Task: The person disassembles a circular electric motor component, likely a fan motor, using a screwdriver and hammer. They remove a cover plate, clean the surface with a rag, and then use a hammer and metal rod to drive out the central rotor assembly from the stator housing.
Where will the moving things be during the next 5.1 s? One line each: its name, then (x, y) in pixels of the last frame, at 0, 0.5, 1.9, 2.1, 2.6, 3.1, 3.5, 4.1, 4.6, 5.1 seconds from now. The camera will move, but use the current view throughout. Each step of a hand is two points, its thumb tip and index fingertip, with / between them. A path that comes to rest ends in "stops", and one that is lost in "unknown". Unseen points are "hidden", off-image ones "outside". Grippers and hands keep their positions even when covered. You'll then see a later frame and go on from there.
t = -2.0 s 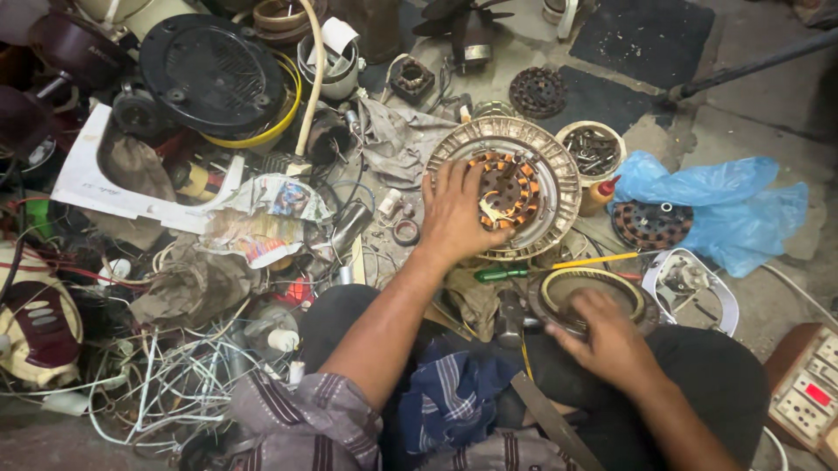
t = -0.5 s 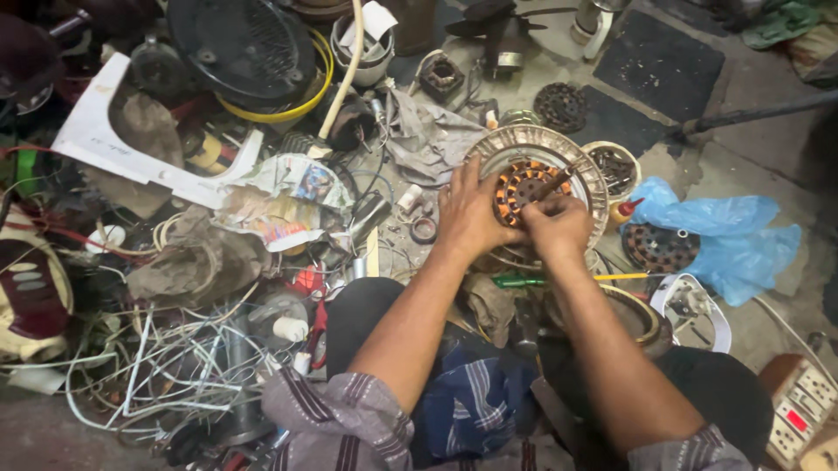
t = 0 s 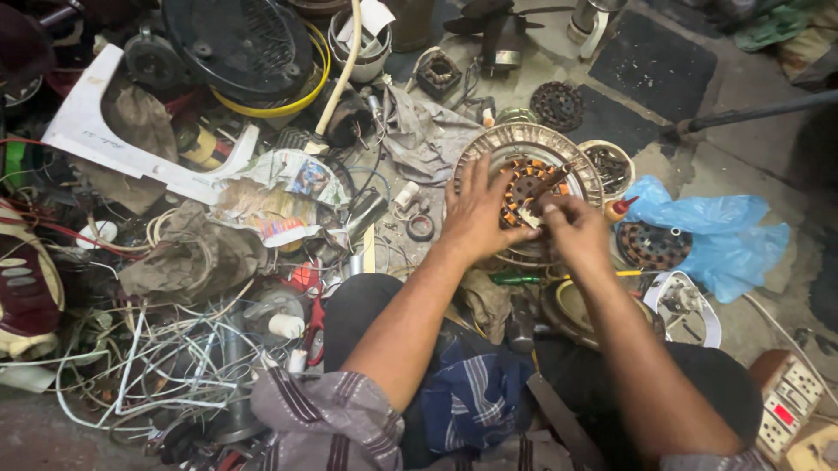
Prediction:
copper-wound stator with shaft: (530, 195) (529, 202) (530, 202) (533, 204) (543, 203) (544, 208) (542, 223) (546, 220) (534, 212) (531, 202)
steel pipe cylinder: hidden hidden hidden hidden hidden hidden hidden hidden (584, 329) (697, 284)
left hand: (530, 232)/(508, 171) (513, 206)/(513, 193) (507, 190)/(507, 173) (505, 178)/(506, 174) (520, 198)/(526, 163) (557, 226)/(539, 167) (559, 215)/(549, 185) (567, 205)/(562, 187) (565, 179)/(557, 183) (554, 152)/(554, 172)
right hand: (548, 207)/(548, 200) (550, 177)/(554, 169) (550, 172)/(562, 168) (548, 174)/(561, 170) (601, 196)/(603, 192) (651, 297)/(656, 288) (556, 355)/(548, 339) (452, 299)/(449, 290) (622, 325)/(599, 307) (668, 283)/(690, 274)

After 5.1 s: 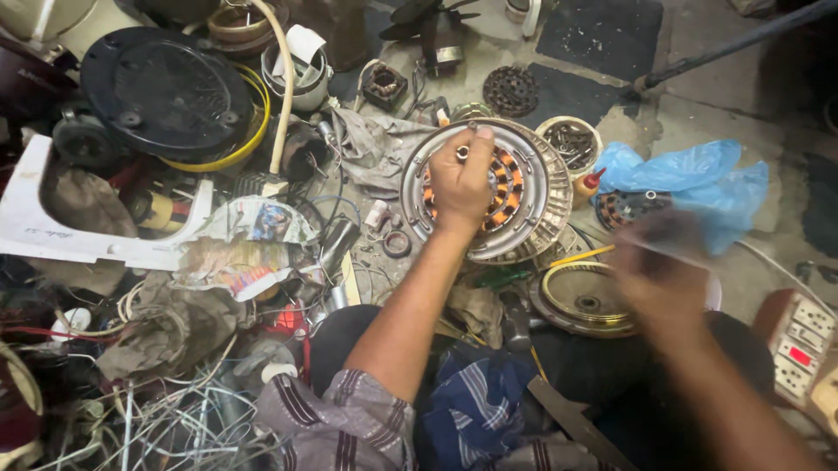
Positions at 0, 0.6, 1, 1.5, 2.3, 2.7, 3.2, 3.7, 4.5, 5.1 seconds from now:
copper-wound stator with shaft: (474, 190) (470, 190) (475, 190) (483, 187) (494, 191) (490, 194) (491, 201) (484, 179) (486, 171) (523, 188)
round silver motor cover plate: (474, 191) (472, 193) (474, 194) (483, 192) (498, 191) (492, 193) (491, 201) (488, 185) (491, 174) (525, 191)
steel pipe cylinder: (659, 243) (699, 197) (783, 195) (584, 249) (611, 281) (600, 275) (571, 290) (608, 235) (582, 255) (602, 260)
left hand: (486, 133)/(492, 154) (509, 154)/(512, 171) (510, 151)/(513, 169) (514, 149)/(518, 168) (507, 137)/(505, 139) (515, 172)/(512, 153) (531, 176)/(518, 184) (534, 153)/(531, 159) (530, 157)/(527, 166) (521, 148)/(525, 179)
right hand: (629, 248)/(650, 233) (655, 241)/(695, 218) (672, 254)/(716, 209) (584, 285)/(616, 252) (584, 302)/(591, 292) (574, 292)/(579, 289) (556, 304)/(574, 281) (600, 262)/(635, 232) (584, 279)/(615, 249) (569, 258)/(562, 245)

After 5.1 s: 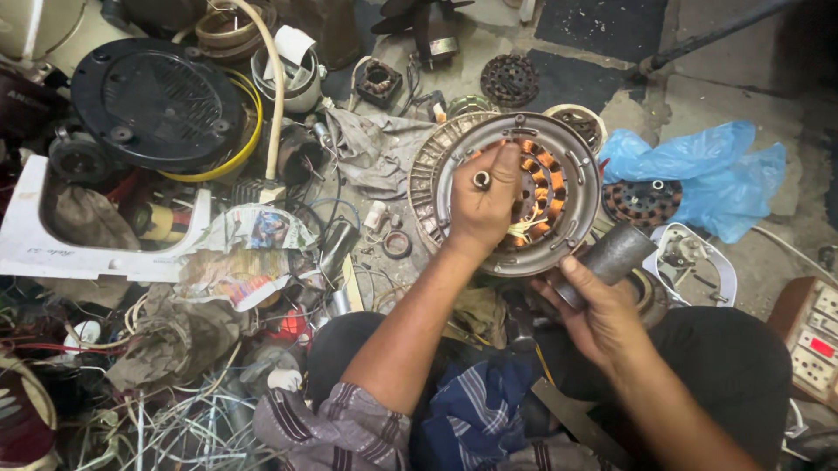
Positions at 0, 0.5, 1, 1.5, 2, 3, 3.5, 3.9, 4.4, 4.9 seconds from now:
copper-wound stator with shaft: (516, 194) (506, 216) (512, 228) (469, 216) (456, 204) (462, 202) (463, 209) (475, 204) (467, 202) (479, 193)
round silver motor cover plate: (519, 195) (506, 219) (517, 229) (479, 216) (467, 198) (474, 193) (462, 206) (465, 202) (461, 197) (468, 183)
steel pipe cylinder: (606, 263) (614, 235) (612, 190) (616, 213) (746, 225) (571, 282) (538, 288) (565, 196) (624, 225) (805, 203)
left hand: (510, 151)/(518, 183) (516, 154)/(512, 180) (527, 195)/(525, 204) (455, 151)/(475, 182) (483, 153)/(487, 165) (479, 147)/(484, 152) (465, 139)/(466, 157) (478, 176)/(472, 170) (480, 161)/(477, 157) (492, 147)/(484, 143)
right hand: (570, 263)/(564, 247) (566, 238)/(572, 224) (580, 207)/(580, 180) (596, 236)/(631, 198) (587, 301)/(619, 255) (557, 301)/(591, 271) (512, 295)/(505, 283) (533, 208)/(541, 201) (590, 253)/(629, 217) (694, 259)/(758, 219)

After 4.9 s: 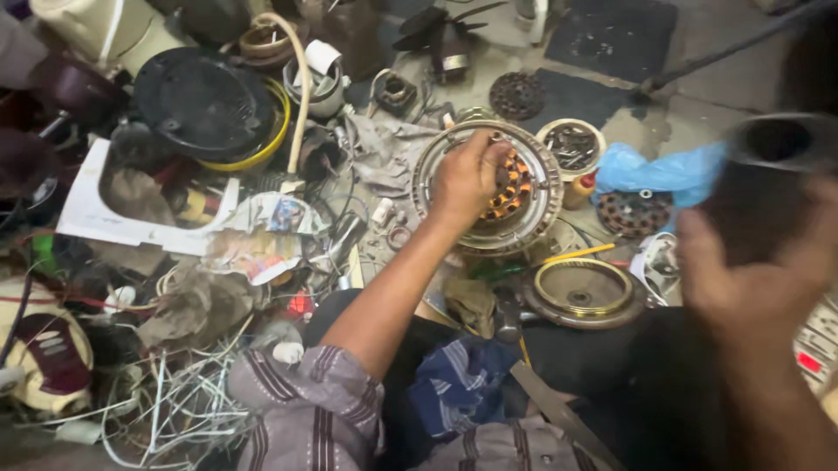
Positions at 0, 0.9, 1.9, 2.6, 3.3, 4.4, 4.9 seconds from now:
copper-wound stator with shaft: (492, 184) (497, 208) (500, 282) (454, 279) (460, 287) (471, 286) (473, 292)
round silver motor cover plate: (488, 187) (459, 188) stops
left hand: (506, 144)/(500, 142) (423, 166)/(456, 171) (471, 253)/(500, 241) (464, 275)/(481, 268) (448, 265)/(474, 257) (462, 270)/(484, 262) (460, 270)/(489, 266)
right hand: (669, 238)/(727, 206) (526, 294)/(549, 260) (522, 291)/(525, 280) (435, 293)/(462, 275) (460, 296)/(479, 287) (472, 304)/(481, 276) (473, 292)/(492, 281)

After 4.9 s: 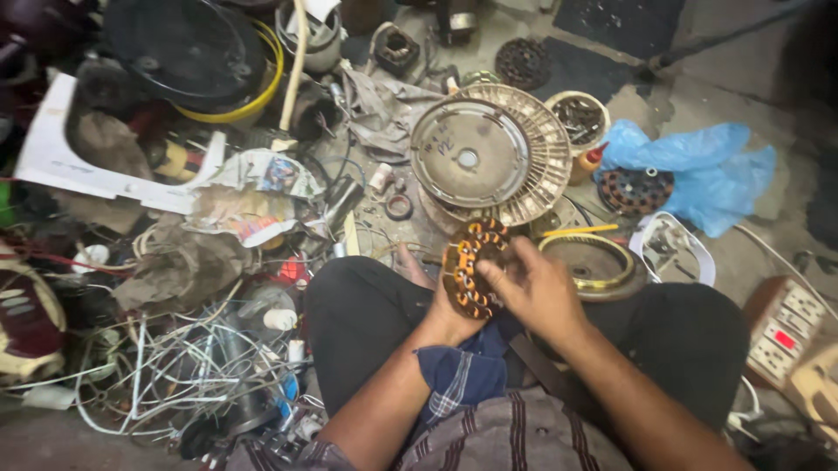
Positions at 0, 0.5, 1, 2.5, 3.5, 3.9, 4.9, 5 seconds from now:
copper-wound stator with shaft: (478, 268) (473, 266) (483, 271) (480, 272) (353, 153) (384, 160) (388, 163) (390, 164)
oil bottle with red nozzle: (587, 164) (587, 164) (587, 164) (587, 164) (592, 181) (598, 86) (428, 106) (432, 103)
left hand: (461, 245)/(492, 241) (461, 245)/(481, 241) (467, 250)/(482, 228) (469, 243)/(492, 239) (338, 132)/(377, 108) (369, 136)/(398, 114) (371, 136)/(398, 114) (374, 136)/(405, 117)
right hand: (482, 269)/(500, 258) (480, 275)/(492, 256) (500, 276)/(504, 269) (495, 294)/(490, 277) (572, 186)/(599, 174) (570, 120)/(598, 81) (440, 98)/(421, 86) (447, 108)/(430, 83)

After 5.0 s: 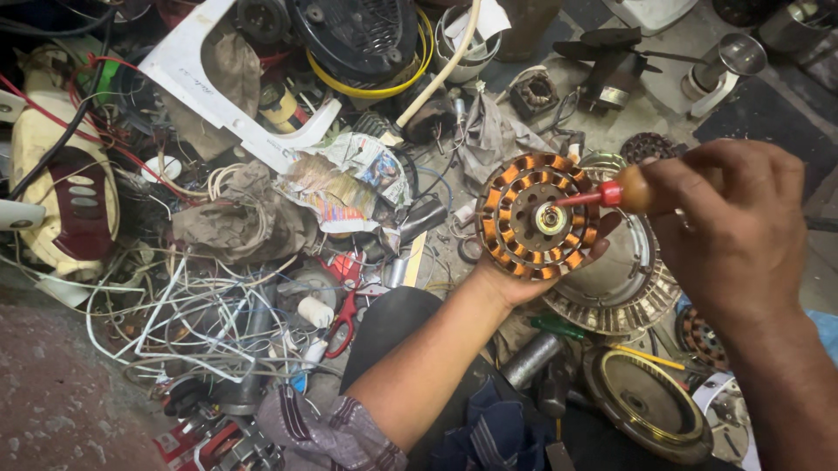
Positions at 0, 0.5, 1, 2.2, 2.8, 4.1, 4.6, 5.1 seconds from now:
copper-wound stator with shaft: (540, 217) (531, 213) (545, 229) (627, 267) (667, 299) (613, 288) (617, 292) (628, 307)
oil bottle with red nozzle: (640, 190) (740, 309) (696, 296) (717, 289) stops
left hand: (536, 183)/(582, 181) (533, 189)/(579, 182) (541, 195)/(588, 193) (609, 231)/(623, 223) (642, 243)/(627, 235) (600, 240)/(634, 255) (606, 247)/(642, 261) (619, 256)/(657, 263)
right hand: (652, 201)/(660, 174) (712, 306)/(745, 305) (696, 307)/(723, 306) (629, 297)/(646, 269) (704, 304)/(679, 276) (642, 323)/(650, 301) (637, 331)/(655, 304) (644, 325)/(660, 328)

